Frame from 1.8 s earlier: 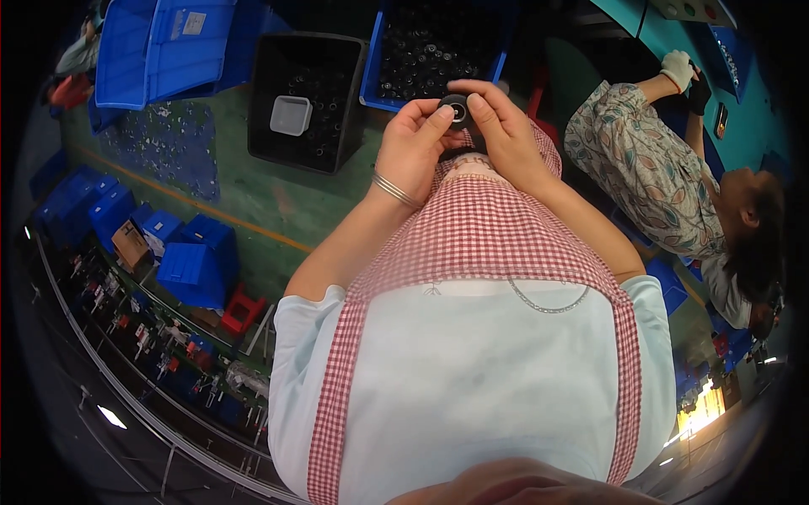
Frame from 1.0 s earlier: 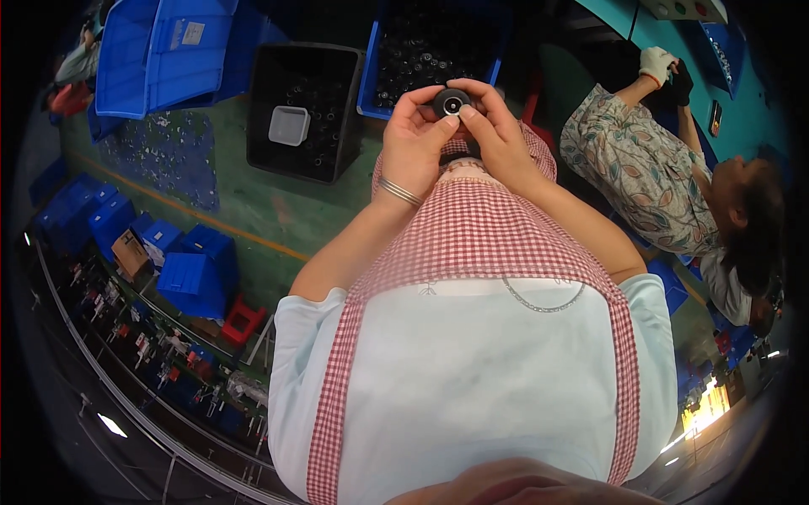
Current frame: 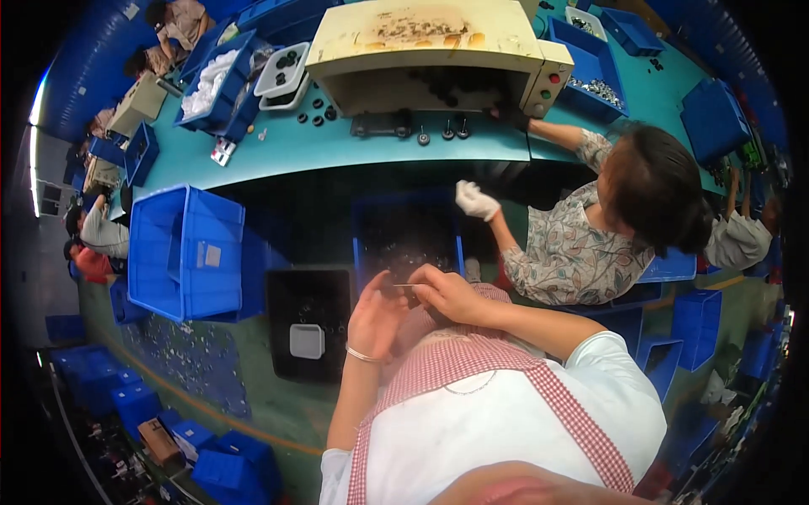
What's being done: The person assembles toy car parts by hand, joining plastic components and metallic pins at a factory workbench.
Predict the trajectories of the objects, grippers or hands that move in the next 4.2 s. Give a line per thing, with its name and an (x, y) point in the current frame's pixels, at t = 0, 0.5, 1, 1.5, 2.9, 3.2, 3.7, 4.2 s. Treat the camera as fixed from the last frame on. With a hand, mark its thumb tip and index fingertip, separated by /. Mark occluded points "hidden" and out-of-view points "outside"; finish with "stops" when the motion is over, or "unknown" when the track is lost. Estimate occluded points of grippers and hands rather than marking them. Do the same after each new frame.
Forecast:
black rubber toy tire: (391, 288) (395, 271) (407, 258) (369, 280) hidden hidden hidden (428, 291)
chrome wheel hub with metal axle: (399, 287) (395, 271) (407, 258) hidden hidden hidden hidden hidden
left hand: (387, 294)/(390, 271) (381, 266)/(394, 258) (393, 264)/(406, 258) (367, 273)/(377, 272) (414, 314)/(419, 306) (416, 319)/(421, 310) (418, 321)/(423, 313) (416, 293)/(425, 287)
right hand: (417, 293)/(414, 287) (399, 287)/(391, 250) (405, 278)/(402, 246) (374, 288)/(373, 282) (423, 335)/(406, 311) (421, 329)/(411, 309) (424, 335)/(413, 315) (426, 307)/(424, 280)

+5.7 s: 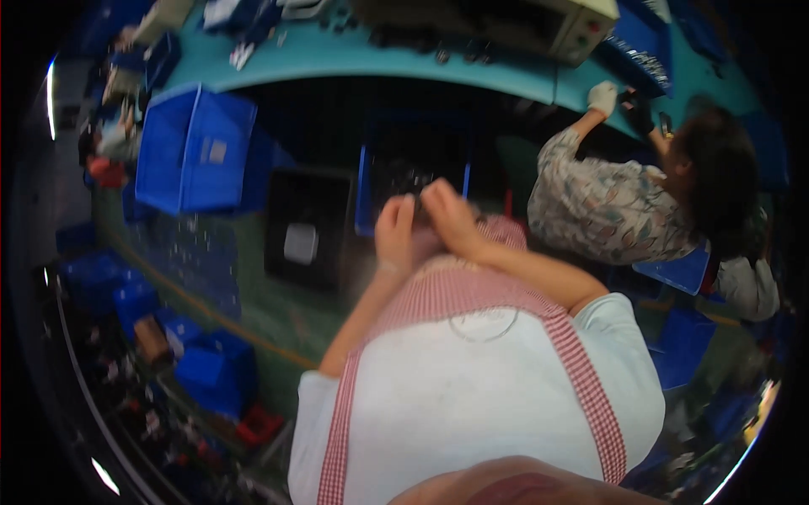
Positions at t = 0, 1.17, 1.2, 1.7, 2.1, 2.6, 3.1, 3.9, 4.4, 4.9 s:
black rubber toy tire: (418, 208) hidden hidden (388, 252) (413, 238) (414, 232) (411, 243) (391, 204) (401, 213) (400, 222)
chrome wheel hub with metal axle: hidden hidden hidden hidden (412, 238) (414, 232) (411, 243) (389, 202) (401, 212) (399, 221)
left hand: (409, 202)/(417, 205) (392, 246)/(398, 251) (391, 245)/(398, 250) (379, 251)/(387, 249) (391, 240)/(411, 234) (400, 231)/(413, 228) (407, 235)/(415, 232) (397, 213)/(378, 194) (415, 223)/(397, 197) (416, 231)/(403, 204)
right hand: (426, 194)/(429, 198) (402, 250)/(399, 245) (402, 249)/(399, 244) (389, 268)/(387, 240) (407, 259)/(415, 232) (410, 251)/(410, 219) (407, 256)/(401, 233) (401, 219)/(395, 224) (407, 221)/(396, 216) (403, 229)/(394, 226)

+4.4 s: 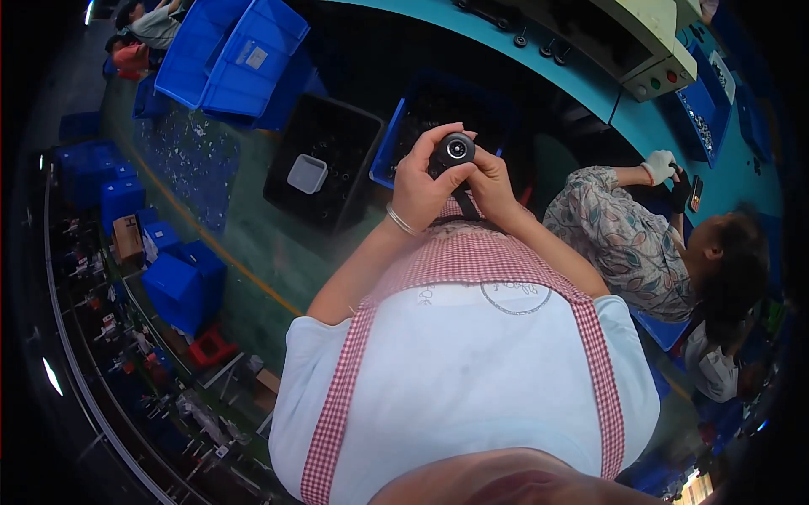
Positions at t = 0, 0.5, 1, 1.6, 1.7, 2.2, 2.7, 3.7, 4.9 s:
black rubber toy tire: (455, 150) (451, 160) (448, 154) (448, 149) (446, 147) (435, 148) (427, 149) (416, 161) hidden
chrome wheel hub with metal axle: (456, 149) (451, 159) (447, 153) (447, 148) (444, 147) (436, 149) hidden hidden hidden
left hand: (473, 165)/(460, 130) (473, 174)/(464, 140) (471, 167)/(464, 133) (470, 165)/(464, 128) (467, 159)/(456, 123) (458, 164)/(453, 129) (433, 153)/(440, 135) (413, 173)/(418, 146) (419, 173)/(421, 161)
right hand: (456, 163)/(446, 154) (450, 170)/(439, 164) (448, 168)/(434, 166) (449, 163)/(435, 158) (446, 161)/(431, 155) (441, 162)/(428, 157) (438, 160)/(430, 158) (437, 158)/(434, 157) (431, 168)/(428, 170)

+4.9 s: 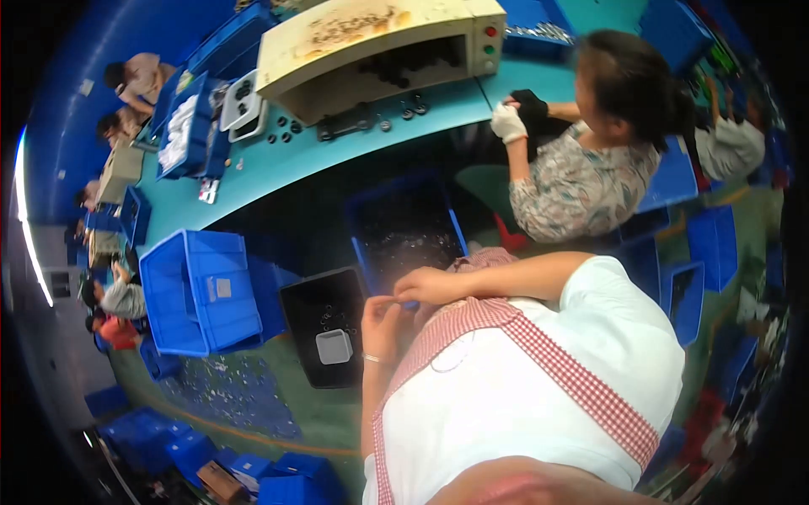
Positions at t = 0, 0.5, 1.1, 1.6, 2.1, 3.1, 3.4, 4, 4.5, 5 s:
black rubber toy tire: hidden hidden (396, 298) (307, 182) hidden hidden hidden hidden hidden hidden
chrome wheel hub with metal axle: hidden hidden (413, 260) (373, 178) (335, 158) (342, 160) stops
bunch of black toy tires: (293, 129) (293, 129) (293, 129) (293, 129) (293, 129) (309, 130) (305, 131) (242, 98) (244, 106) (244, 106)
black rubber toy tire: (272, 139) (272, 139) (272, 139) (272, 139) (272, 139) (272, 139) (272, 139) (272, 139) (250, 120) (228, 101)
left hand: (400, 309)/(395, 299) (413, 307)/(402, 297) (392, 289)/(392, 287) (314, 185)/(305, 178) (304, 133)/(283, 123) (323, 137)/(311, 109) (320, 137)/(312, 128) (255, 94)/(244, 97) (280, 140)/(266, 134) (242, 98)/(235, 92)
right hand: (405, 300)/(405, 300) (412, 295)/(411, 299) (425, 257)/(422, 262) (384, 184)/(385, 186) (348, 155)/(344, 154) (355, 157)/(350, 155) stops

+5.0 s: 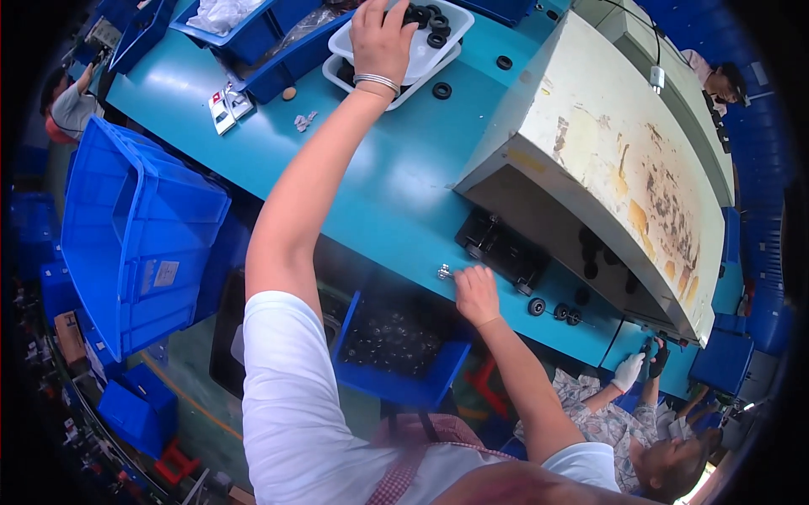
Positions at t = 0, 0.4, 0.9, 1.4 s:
black rubber toy tire: (441, 91) (447, 88) (446, 57) (443, 18)
black rubber toy tire: (503, 62) (503, 62) (487, 60) (445, 17)
left hand: (414, 32)/(416, 12) (461, 96)/(461, 82) (496, 80)/(501, 76) (446, 19)/outside
right hand: (463, 284)/(460, 276) (461, 289)/(456, 279) (452, 294)/(448, 287) (462, 289)/(458, 283)

